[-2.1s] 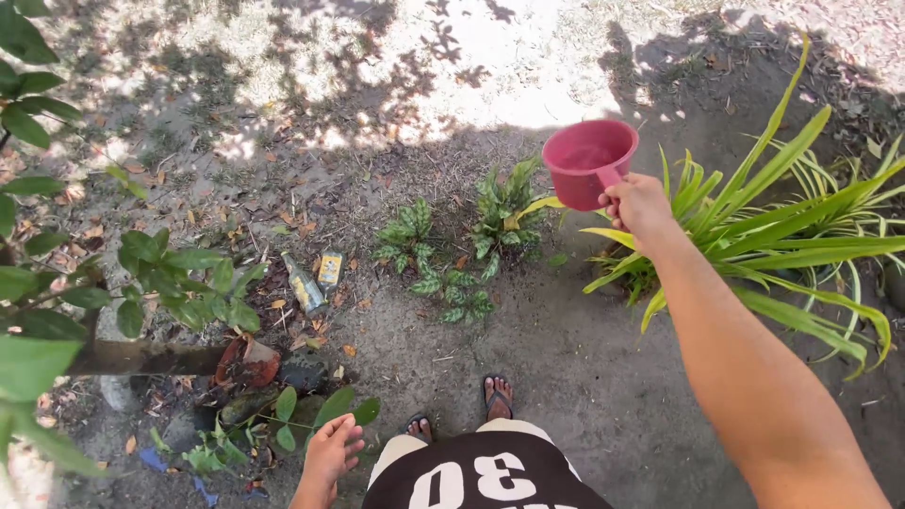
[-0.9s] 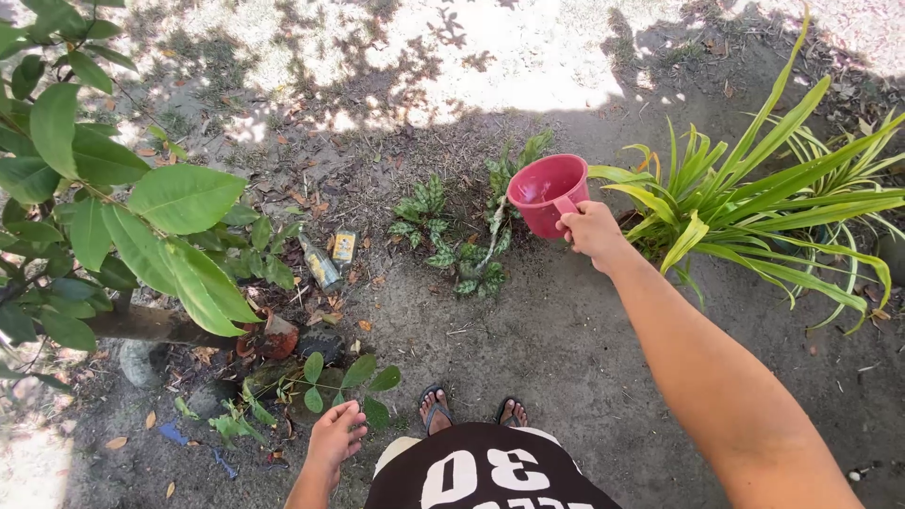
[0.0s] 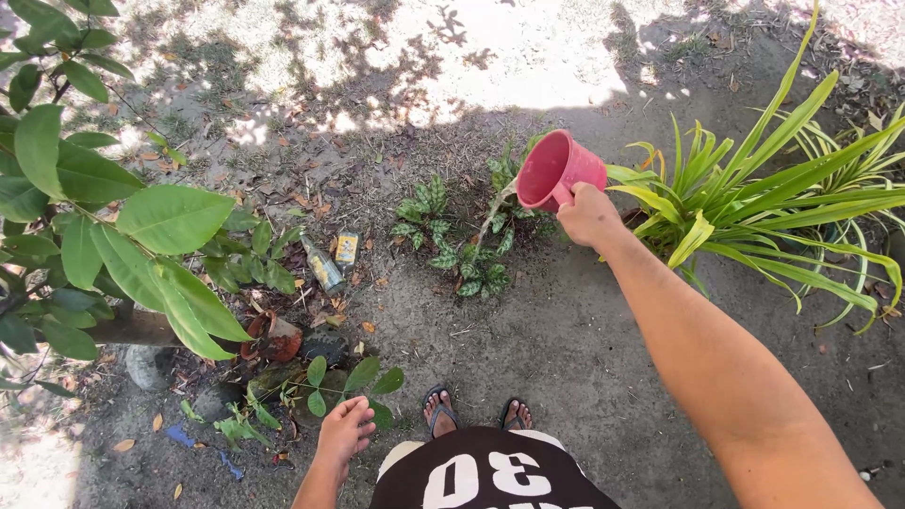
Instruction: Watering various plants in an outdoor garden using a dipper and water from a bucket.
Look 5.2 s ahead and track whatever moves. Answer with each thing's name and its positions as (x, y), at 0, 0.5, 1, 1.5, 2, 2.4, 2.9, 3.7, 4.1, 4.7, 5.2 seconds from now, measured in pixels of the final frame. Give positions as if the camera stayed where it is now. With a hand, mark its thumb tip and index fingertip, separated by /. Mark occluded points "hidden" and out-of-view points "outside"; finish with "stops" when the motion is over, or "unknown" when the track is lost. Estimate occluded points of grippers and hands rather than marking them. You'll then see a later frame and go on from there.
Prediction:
pink plastic water dipper: (560, 173) (573, 182) (583, 189) (573, 171) (580, 155) (642, 185) (687, 76) (555, 154) (514, 94) (558, 163) (526, 138)
left hand: (364, 402)/(367, 401) (365, 405)/(368, 403) (365, 406)/(367, 404) (364, 408)/(366, 406) (363, 409)/(367, 407) (368, 404)/(370, 404) (368, 408)/(369, 407) (361, 413)/(364, 413) (348, 432)/(352, 431) (353, 420)/(357, 419) (356, 422)/(360, 421)
right hand: (562, 205)/(569, 202) (585, 211)/(578, 209) (588, 224)/(589, 220) (580, 209)/(585, 198) (598, 178)/(590, 177) (652, 206)/(645, 205) (664, 94)/(665, 116) (562, 190)/(563, 175) (511, 143)/(512, 126) (567, 199)/(565, 186) (527, 196)/(526, 179)

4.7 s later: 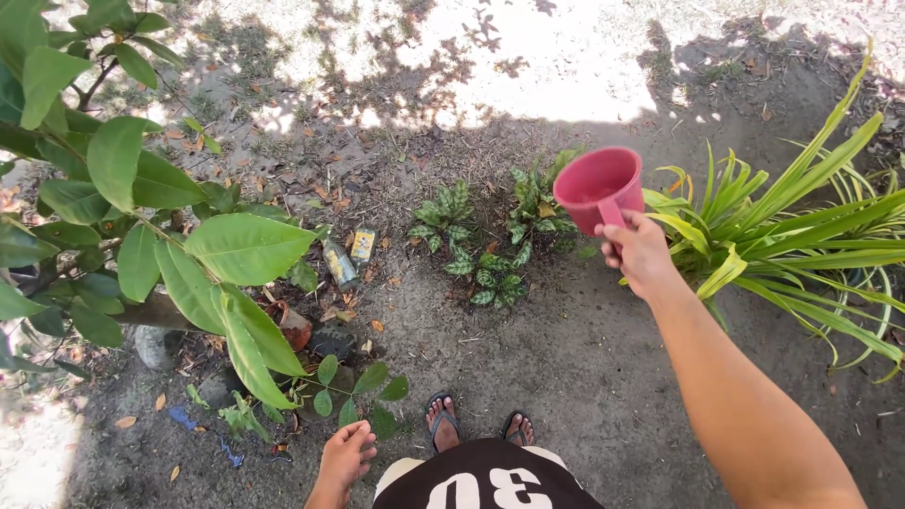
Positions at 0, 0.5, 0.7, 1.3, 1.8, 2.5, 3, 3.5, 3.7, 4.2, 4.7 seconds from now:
pink plastic water dipper: (600, 189) (570, 161) (589, 114) (658, 363) outside outside outside outside outside outside outside
left hand: (366, 426)/(368, 425) (368, 429)/(371, 427) (368, 429)/(371, 428) (408, 393)/(410, 392) outside outside outside outside outside outside outside
right hand: (607, 227)/(604, 214) (564, 220)/(564, 203) (574, 203)/(577, 178) (660, 412)/(650, 410) outside outside outside outside outside outside outside

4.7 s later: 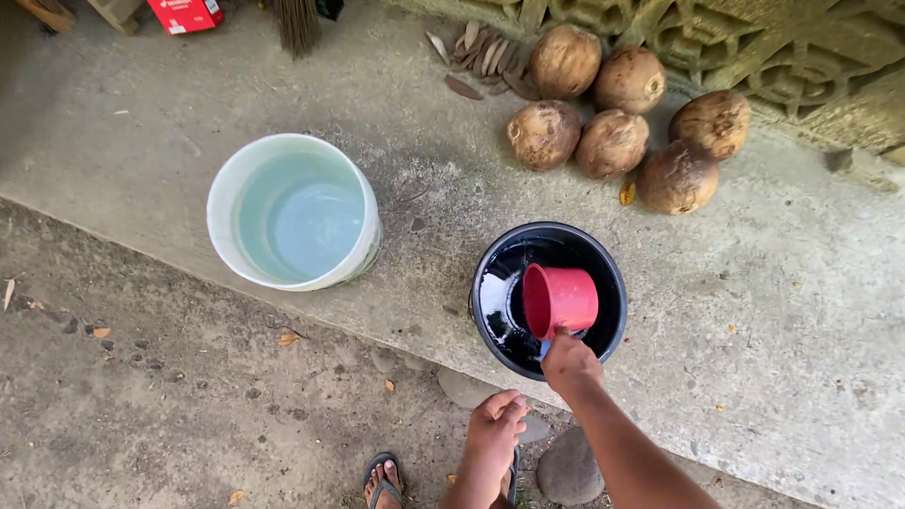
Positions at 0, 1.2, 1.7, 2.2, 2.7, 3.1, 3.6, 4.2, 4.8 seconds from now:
pink plastic water dipper: (560, 301) (556, 312) (548, 326) (412, 442) outside outside outside outside hidden
left hand: (517, 402)/(519, 398) (539, 426)/(536, 421) (528, 445)/(526, 434) (458, 494)/(474, 482) outside outside outside outside outside
right hand: (558, 348)/(562, 342) (572, 355)/(571, 361) (575, 380)/(571, 391) (482, 501)/outside outside outside outside outside unknown

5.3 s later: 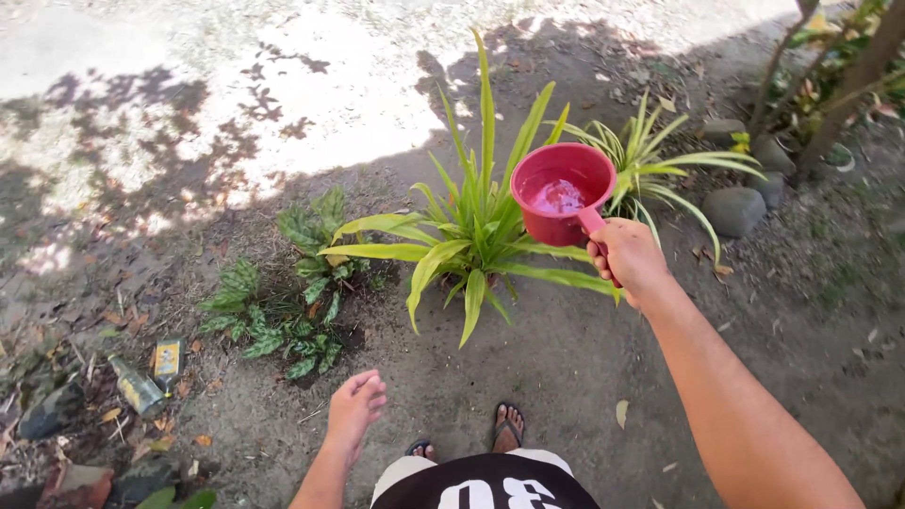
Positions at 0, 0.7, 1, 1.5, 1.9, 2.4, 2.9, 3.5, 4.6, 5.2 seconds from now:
pink plastic water dipper: (563, 194) (543, 133) (540, 126) (538, 118) (532, 118) (527, 104) (521, 101) stops
left hand: (375, 381)/(379, 375) (349, 436)/(350, 436) (348, 440)/(350, 441) (351, 434)/(353, 435) stops
right hand: (596, 231)/(595, 245) (565, 148)/(564, 158) (562, 136)/(562, 147) (560, 123)/(564, 138) (553, 119)/(558, 135) (549, 104)/(553, 118) (545, 100)/(552, 117) (536, 100)/(550, 121) stops

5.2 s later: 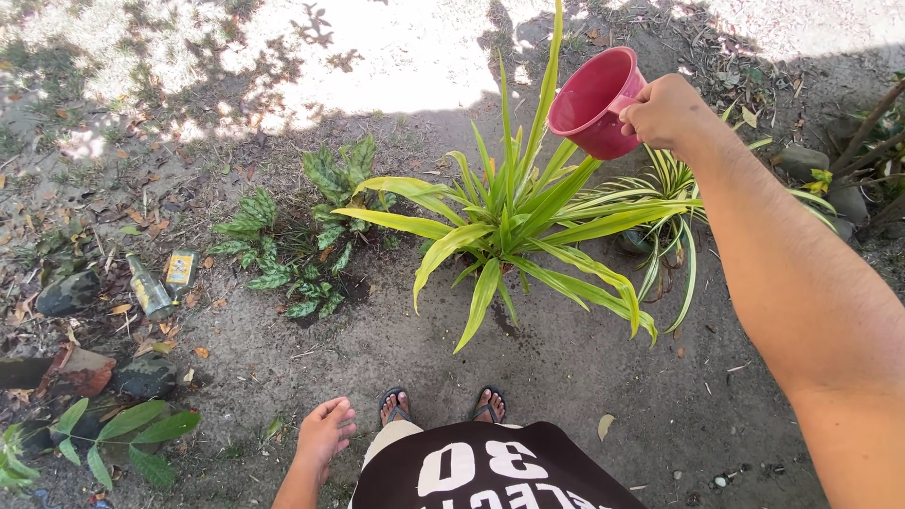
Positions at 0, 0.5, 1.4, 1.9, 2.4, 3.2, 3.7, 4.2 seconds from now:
pink plastic water dipper: (597, 103) (597, 101) (610, 92) (657, 198) (653, 250) (600, 390) (596, 309) (617, 402)
left hand: (344, 404)/(347, 401) (344, 405)/(346, 402) (348, 405)/(350, 402) (345, 398)/(347, 397) (334, 395)/(337, 393) (335, 407)/(334, 403) (335, 421)/(332, 417) (347, 411)/(345, 407)
right hand: (611, 103)/(624, 127) (610, 104)/(624, 127) (638, 103)/(638, 118) (710, 258)/(693, 247) (667, 324)/(677, 305) (603, 400)/(598, 421) (598, 343)/(589, 341) (610, 421)/(603, 424)

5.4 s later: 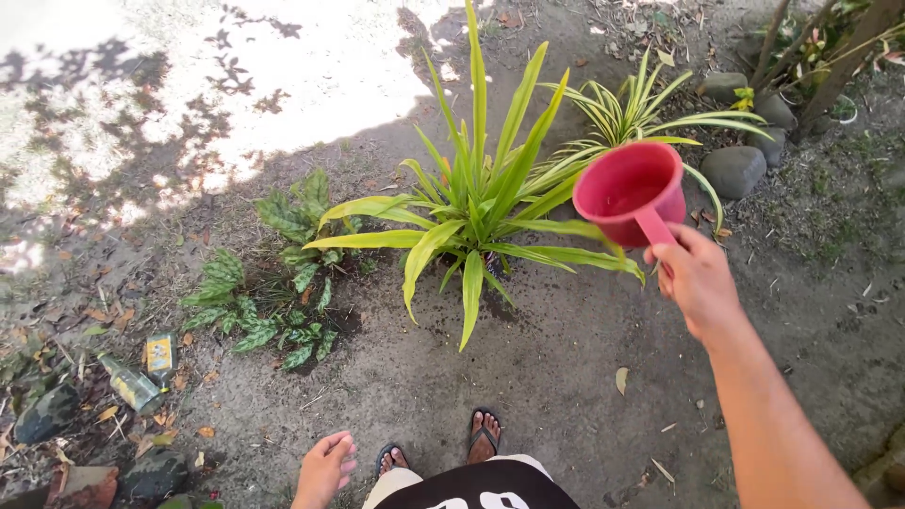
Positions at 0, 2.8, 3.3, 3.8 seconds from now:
pink plastic water dipper: (631, 194) (658, 345) outside outside
left hand: (347, 439)/(348, 436) (460, 351)/(461, 348) outside outside
right hand: (658, 249)/(645, 241) (629, 409)/(619, 390) outside outside

